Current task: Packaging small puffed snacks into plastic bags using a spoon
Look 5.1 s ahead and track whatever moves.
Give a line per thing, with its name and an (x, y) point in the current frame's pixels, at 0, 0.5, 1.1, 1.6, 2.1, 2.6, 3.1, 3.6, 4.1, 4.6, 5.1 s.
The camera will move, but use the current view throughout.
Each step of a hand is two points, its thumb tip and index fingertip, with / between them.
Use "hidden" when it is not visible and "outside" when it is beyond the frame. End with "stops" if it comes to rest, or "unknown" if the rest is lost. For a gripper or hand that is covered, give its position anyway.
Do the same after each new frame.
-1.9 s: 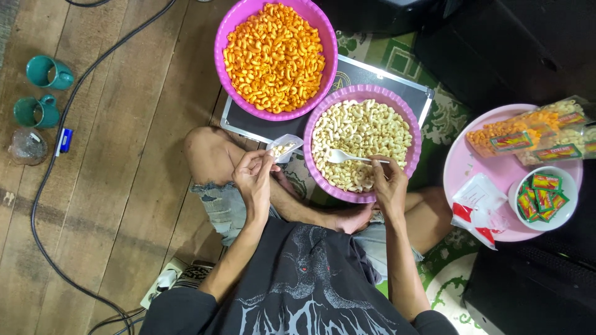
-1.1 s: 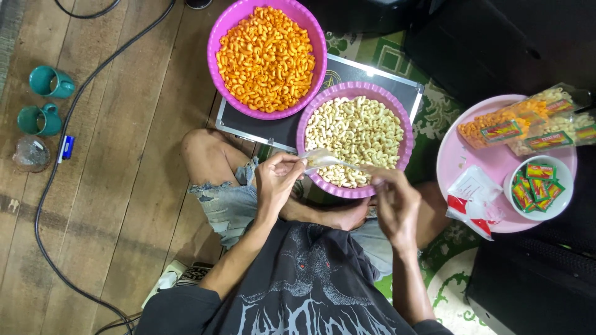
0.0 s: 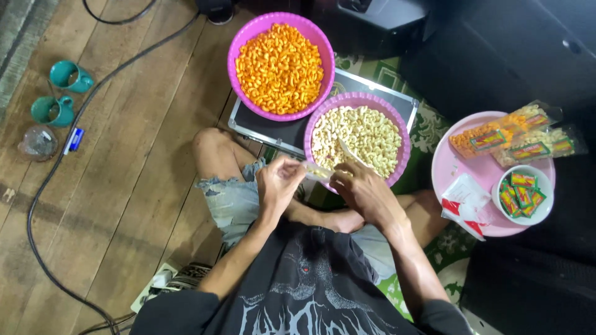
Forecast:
small clear plastic bag: (317, 172) (330, 181) (327, 191) (324, 211) (324, 211) (309, 217) (300, 205) (299, 206) (292, 211) (294, 212) (314, 217)
left hand: (306, 167)/(302, 168) (335, 214)/(338, 155) (330, 203)/(324, 184) (318, 222)/(313, 202) (318, 223)/(314, 205) (306, 239)/(304, 200) (296, 211)/(299, 208) (287, 213)/(292, 203) (283, 214)/(285, 207) (288, 221)/(292, 213) (315, 245)/(319, 194)
right hand: (335, 189)/(333, 183) (345, 204)/(341, 198) (335, 210)/(343, 196) (326, 228)/(330, 207) (351, 219)/(349, 203) (314, 222)/(310, 219) (306, 218)/(304, 209) (308, 216)/(305, 203) (299, 219)/(298, 208) (301, 216)/(298, 207) (327, 222)/(317, 212)

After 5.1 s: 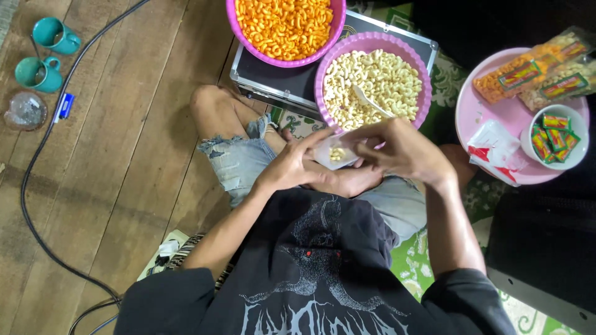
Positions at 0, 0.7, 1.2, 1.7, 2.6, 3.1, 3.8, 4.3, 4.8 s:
small clear plastic bag: (335, 153) (347, 140) (349, 142) (349, 150) (290, 89) (287, 91) (280, 94) (285, 93) (289, 92)
white plastic spoon: (371, 103) (371, 103) (371, 103) (371, 103) (373, 97) (367, 99) (355, 104) (342, 84) (354, 81)
left hand: (337, 188)/(337, 132) (346, 155)/(344, 131) (352, 158)/(346, 150) (346, 158)/(350, 139) (309, 96)/(292, 85) (311, 102)/(291, 91) (298, 99)/(280, 90) (301, 100)/(285, 91) (307, 100)/(289, 90)
right hand: (353, 148)/(339, 142) (341, 149)/(349, 144) (374, 155)/(375, 151) (380, 151)/(379, 127) (401, 109)/(402, 111) (380, 109)/(381, 110) (367, 116)/(365, 118) (350, 97)/(350, 99) (363, 95)/(363, 97)

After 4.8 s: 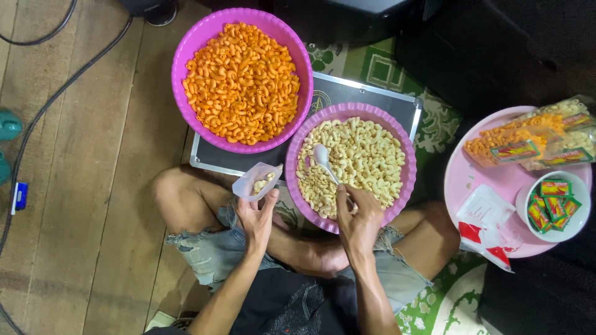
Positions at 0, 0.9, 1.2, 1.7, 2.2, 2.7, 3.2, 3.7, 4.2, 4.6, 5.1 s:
small clear plastic bag: (258, 182) (277, 174) (286, 171) (295, 185) (298, 211) (276, 199) (275, 208) (269, 217) (269, 220) (267, 222) (275, 219)
white plastic spoon: (329, 168) (417, 188) (386, 181) (403, 184) (416, 193) (376, 210) (377, 197) (355, 210) (359, 206) (350, 204) (356, 199)
left hand: (279, 191)/(258, 177) (295, 184)/(275, 166) (306, 178)/(290, 165) (314, 191)/(298, 180) (316, 218)/(298, 199) (295, 204)/(278, 188) (296, 211)/(279, 195) (290, 221)/(271, 204) (290, 225)/(273, 208) (285, 229)/(267, 210) (291, 228)/(276, 204)
right hand: (340, 191)/(340, 190) (433, 210)/(437, 201) (395, 195)/(399, 190) (412, 199)/(414, 194) (428, 205)/(431, 202) (378, 212)/(380, 208) (396, 205)/(393, 206) (368, 215)/(368, 211) (370, 219)/(367, 213) (362, 209)/(360, 203) (378, 207)/(377, 201)

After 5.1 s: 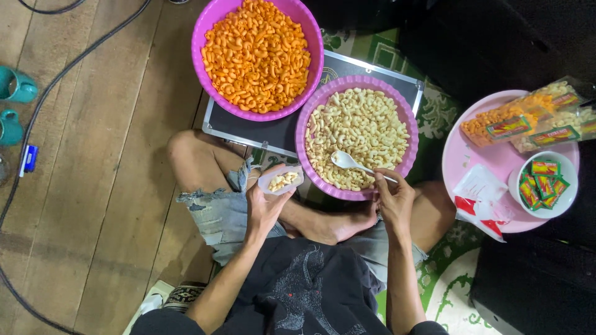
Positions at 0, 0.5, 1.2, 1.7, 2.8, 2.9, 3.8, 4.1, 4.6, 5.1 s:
small clear plastic bag: (281, 180) (319, 197) (276, 175) (262, 165) (314, 204) (310, 203) (260, 165) (267, 166) (312, 189) (315, 196)
white plastic spoon: (359, 167) (377, 202) (366, 175) (351, 160) (352, 220) (368, 204) (350, 159) (355, 162) (373, 188) (359, 213)
left hand: (297, 189)/(283, 166) (319, 207)/(319, 181) (292, 177)/(277, 166) (277, 170)/(264, 160) (306, 219)/(310, 192) (304, 219)/(308, 190) (275, 169)/(268, 161) (288, 167)/(275, 154) (314, 200)/(310, 176) (307, 210)/(310, 180)
right hand: (379, 174)/(378, 169) (402, 223)/(403, 214) (379, 187)/(375, 181) (365, 166)/(363, 161) (378, 252)/(376, 248) (395, 229)/(390, 227) (368, 165)/(364, 159) (375, 168)/(373, 162) (398, 201)/(396, 197) (387, 242)/(379, 236)

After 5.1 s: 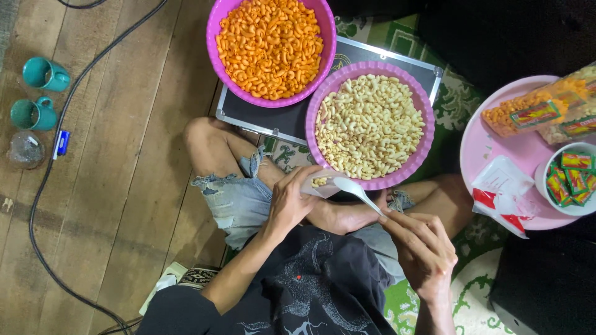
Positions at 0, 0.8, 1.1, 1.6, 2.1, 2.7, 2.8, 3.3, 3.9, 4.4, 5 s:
small clear plastic bag: (322, 183) (252, 152) (257, 151) (287, 166) (324, 198) (298, 178) (290, 173) (271, 157) (279, 159) (315, 186) (303, 182)
white plastic spoon: (362, 196) (359, 152) (355, 150) (371, 154) (356, 203) (393, 166) (378, 160) (353, 146) (362, 149) (370, 185) (381, 169)
left hand: (314, 197)/(318, 167) (268, 151)/(254, 147) (278, 149)/(262, 144) (298, 173)/(290, 151) (328, 205)/(329, 183) (309, 186)/(302, 172) (302, 178)/(293, 168) (284, 159)/(274, 153) (295, 162)/(286, 150) (322, 196)/(322, 173) (320, 189)/(313, 170)
right hand: (390, 227)/(381, 220) (372, 160)/(367, 155) (368, 153)/(365, 149) (392, 162)/(390, 153) (387, 231)/(383, 226) (416, 184)/(410, 178) (394, 173)/(391, 167) (366, 148)/(361, 146) (384, 155)/(382, 149) (397, 197)/(393, 192) (403, 186)/(396, 180)

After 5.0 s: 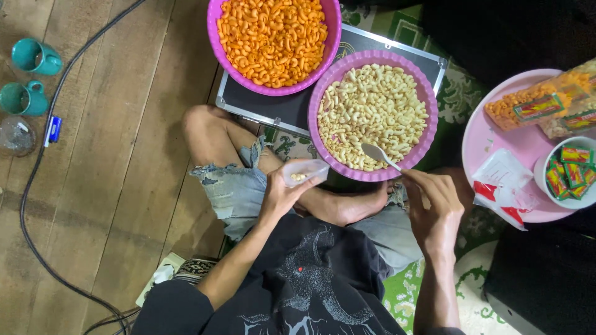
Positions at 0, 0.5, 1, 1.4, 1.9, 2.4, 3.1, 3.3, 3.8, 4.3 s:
small clear plastic bag: (304, 173) (263, 141) (272, 141) (309, 166) (322, 188) (320, 201) (307, 191) (315, 186) (329, 183) (329, 191)
white plastic spoon: (386, 160) (353, 141) (360, 143) (380, 158) (357, 193) (373, 161) stops
left hand: (322, 181)/(315, 161) (278, 137)/(258, 138) (290, 143)/(273, 135) (319, 177)/(313, 150) (337, 199)/(333, 177) (328, 212)/(331, 189) (313, 201)/(311, 179) (310, 188)/(309, 171) (332, 212)/(320, 173) (323, 204)/(317, 187)
right hand: (408, 178)/(402, 171) (365, 143)/(360, 140) (379, 146)/(376, 140) (405, 168)/(403, 160) (393, 226)/(386, 219) (381, 185)/(413, 158) (323, 209)/(323, 199) (336, 198)/(335, 186) (334, 193)/(338, 199) (324, 214)/(329, 199)

